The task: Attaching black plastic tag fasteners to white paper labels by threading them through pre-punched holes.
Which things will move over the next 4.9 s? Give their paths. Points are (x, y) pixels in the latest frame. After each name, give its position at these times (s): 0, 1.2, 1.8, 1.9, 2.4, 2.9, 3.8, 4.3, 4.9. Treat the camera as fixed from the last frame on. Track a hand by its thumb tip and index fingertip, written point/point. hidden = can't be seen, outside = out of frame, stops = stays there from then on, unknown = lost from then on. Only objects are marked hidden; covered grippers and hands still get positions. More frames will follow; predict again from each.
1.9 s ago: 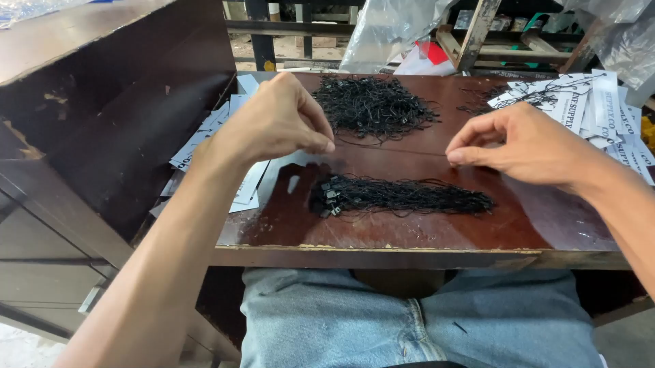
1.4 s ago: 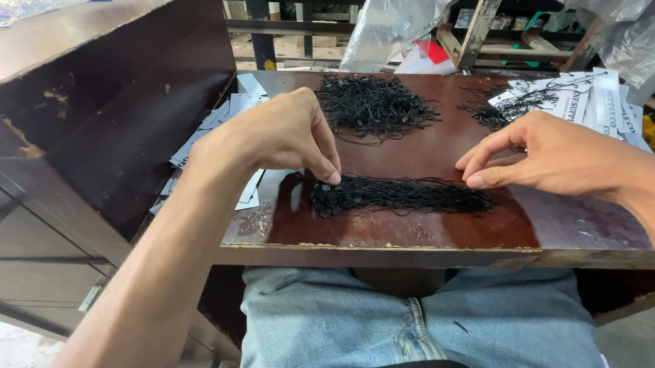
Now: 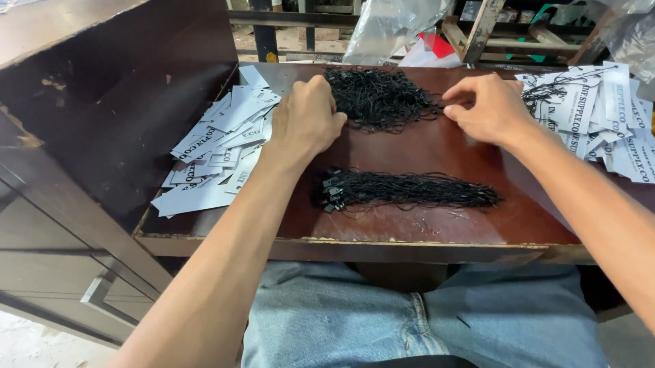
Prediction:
black string tag fastener: hidden (399, 127) (393, 130) (392, 128) (387, 129) (392, 141) (407, 182) hidden hidden
left hand: (334, 118)/(333, 120) (396, 120)/(393, 126) (377, 133)/(376, 135) (369, 132)/(369, 134) (340, 134)/(338, 138) (337, 152)/(330, 154) (338, 182)/(329, 179) (340, 149)/(332, 164) (370, 115)/(366, 136)
right hand: (446, 111)/(441, 100) (405, 130)/(397, 128) (399, 129)/(403, 128) (409, 129)/(409, 127) (431, 123)/(431, 122) (450, 150)/(449, 150) (481, 187)/(475, 189) (464, 160)/(462, 162) (441, 128)/(442, 134)

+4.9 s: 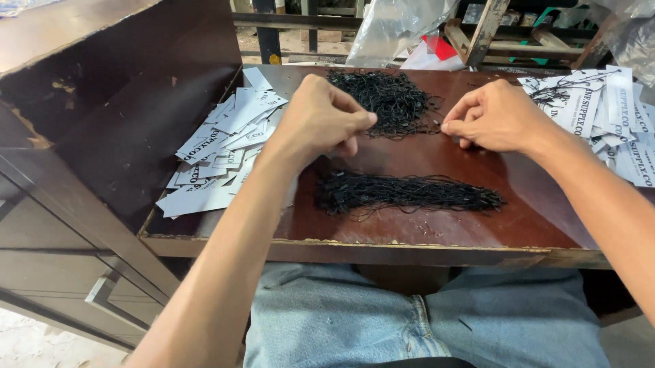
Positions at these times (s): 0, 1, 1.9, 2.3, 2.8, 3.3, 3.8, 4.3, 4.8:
black string tag fastener: (427, 129) (407, 135) (398, 137) (404, 146) (411, 158) (414, 174) (416, 179) (417, 182) hidden
left hand: (376, 116)/(371, 137) (401, 133)/(408, 137) (357, 139)/(351, 147) (344, 143)/(342, 153) (344, 155)/(342, 159) (345, 174)/(339, 174) (347, 179)/(335, 179) (348, 177)/(332, 179) (347, 159)/(340, 171)
right hand: (445, 130)/(447, 136) (397, 142)/(399, 139) (443, 146)/(443, 147) (465, 158)/(466, 161) (477, 171)/(477, 175) (492, 181)/(488, 186) (492, 186)/(487, 191) (489, 191)/(486, 196) (459, 140)/(458, 137)

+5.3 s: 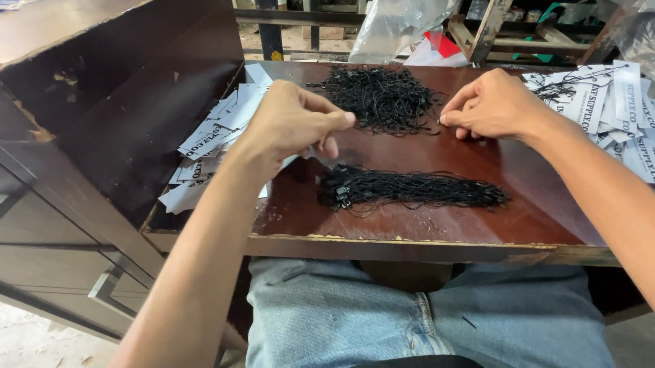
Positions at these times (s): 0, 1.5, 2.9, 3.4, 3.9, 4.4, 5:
black string tag fastener: hidden (399, 130) (417, 132) (403, 118) (387, 99) (387, 90) (395, 132)
left hand: (355, 120)/(353, 128) (387, 125)/(393, 127) (428, 157)/(425, 168) (374, 122)/(375, 137) (358, 96)/(363, 109) (369, 74)/(368, 97) (336, 127)/(335, 146)
right hand: (445, 121)/(442, 127) (403, 135)/(401, 130) (403, 110)/(405, 109) (440, 107)/(439, 109) (419, 105)/(415, 89) (394, 109)/(399, 116) (459, 142)/(450, 134)

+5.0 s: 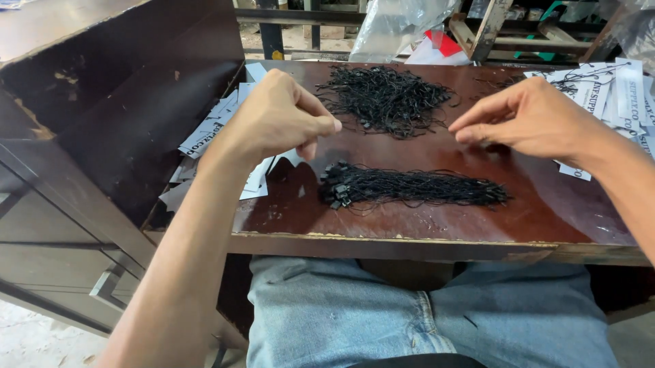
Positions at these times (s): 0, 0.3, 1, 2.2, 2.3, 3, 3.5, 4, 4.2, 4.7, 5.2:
black string tag fastener: (395, 129) (410, 155) (413, 173) hidden hidden hidden hidden hidden hidden hidden hidden
black string tag fastener: hidden hidden hidden (436, 123) (432, 122) (430, 117) (407, 117) (409, 109) (412, 111) (410, 113) (401, 125)
left hand: (336, 124)/(336, 143) (342, 156)/(341, 162) (339, 175)/(335, 177) (384, 133)/(380, 144) (396, 128)/(391, 140) (424, 107)/(422, 127) (401, 94)/(399, 102) (399, 85)/(386, 108) (417, 94)/(413, 108) (413, 93)/(412, 73) (420, 113)/(415, 102)
right hand: (459, 139)/(451, 131) (478, 163)/(475, 161) (489, 186)/(483, 177) (451, 122)/(457, 135) (450, 117)/(451, 129) (437, 110)/(439, 123) (413, 126)/(426, 114) (421, 112)/(432, 102) (409, 116)/(419, 106) (411, 135)/(420, 120) (405, 135)/(389, 94)

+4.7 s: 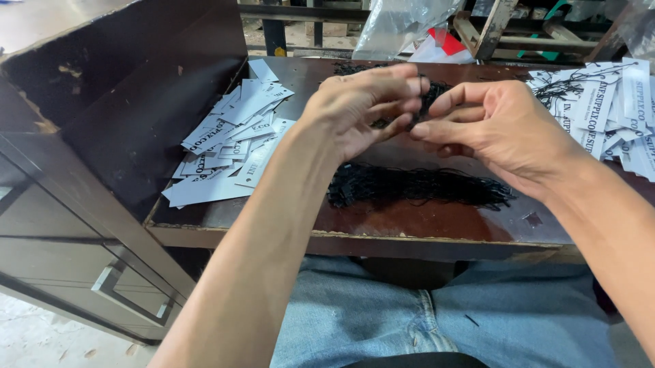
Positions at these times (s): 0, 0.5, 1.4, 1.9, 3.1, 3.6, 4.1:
black string tag fastener: (416, 112) (407, 124) (414, 126) (454, 106) (434, 99) (425, 108) (417, 113)
left hand: (420, 92)/(419, 72) (426, 113)/(422, 102) (441, 118)/(420, 103) (424, 116)/(440, 114) (392, 119)/(400, 106) (371, 99)/(381, 110) (355, 105)/(369, 103)
right hand: (416, 135)/(426, 120) (411, 134)/(395, 93) (412, 96)/(406, 90) (463, 108)/(482, 94) (457, 99)/(454, 104) (456, 109)/(456, 113) (467, 128)/(464, 129)

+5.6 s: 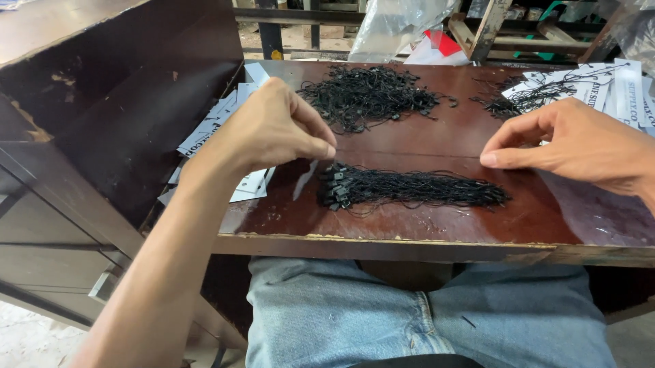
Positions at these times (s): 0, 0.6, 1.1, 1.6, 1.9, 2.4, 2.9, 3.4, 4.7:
black string tag fastener: (408, 155) (411, 176) hidden hidden hidden hidden hidden hidden hidden
black string tag fastener: hidden hidden hidden hidden (423, 108) (423, 108) (435, 96) (391, 67) (407, 99)
left hand: (335, 154)/(335, 155) (336, 183)/(334, 173) (355, 153)/(337, 168) (343, 126)/(337, 155) (343, 127)/(341, 150) (418, 118)/(437, 110) (448, 83)/(445, 79) (355, 55)/(356, 54) (366, 98)/(350, 102)
right hand: (482, 159)/(484, 169) (491, 181)/(491, 184) (481, 161)/(481, 163) (434, 118)/(434, 120) (430, 110)/(430, 107) (425, 102)/(428, 106) (403, 124)/(407, 97) (423, 71)/(427, 84) (447, 95)/(457, 110)

